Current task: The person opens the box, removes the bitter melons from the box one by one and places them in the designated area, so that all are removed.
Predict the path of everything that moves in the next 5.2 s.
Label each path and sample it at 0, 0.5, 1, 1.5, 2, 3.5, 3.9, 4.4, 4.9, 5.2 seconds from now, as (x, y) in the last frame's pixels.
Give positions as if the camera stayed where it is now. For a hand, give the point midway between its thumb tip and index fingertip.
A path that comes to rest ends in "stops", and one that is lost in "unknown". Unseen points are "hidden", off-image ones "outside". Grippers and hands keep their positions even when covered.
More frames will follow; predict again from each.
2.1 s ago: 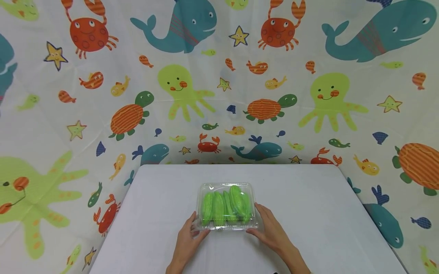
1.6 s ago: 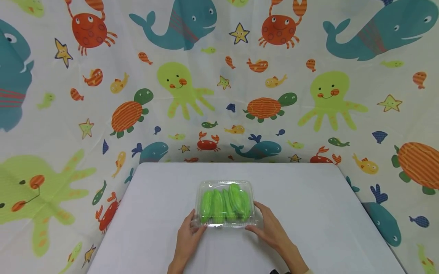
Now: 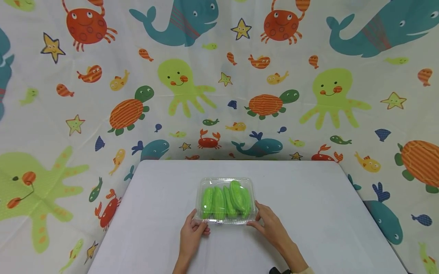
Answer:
right hand: (248, 219) (248, 215) (248, 215) (248, 214) (248, 214) (249, 213) (257, 207) (255, 198) (253, 184) (252, 178)

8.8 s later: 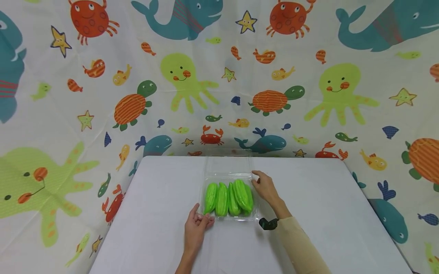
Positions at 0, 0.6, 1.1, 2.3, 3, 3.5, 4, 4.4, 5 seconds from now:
right hand: (249, 177) (250, 175) (249, 175) (239, 189) (237, 195) (236, 198) (237, 197) (237, 196) (239, 194)

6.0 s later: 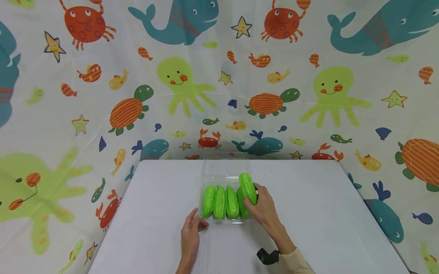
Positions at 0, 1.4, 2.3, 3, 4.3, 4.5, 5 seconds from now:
green bitter melon: (248, 189) (264, 184) (264, 188) stops
right hand: (246, 192) (262, 187) (262, 191) (260, 192) (261, 190) (261, 189) (262, 186)

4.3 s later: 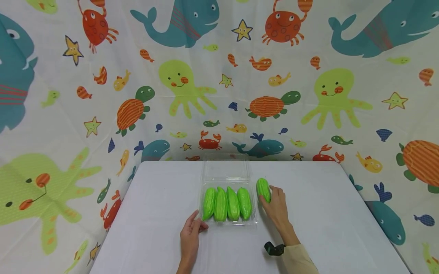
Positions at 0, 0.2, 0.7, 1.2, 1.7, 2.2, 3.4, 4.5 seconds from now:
right hand: (262, 192) (263, 191) (263, 188) (261, 187) (258, 187) (252, 189) (241, 200) (241, 207)

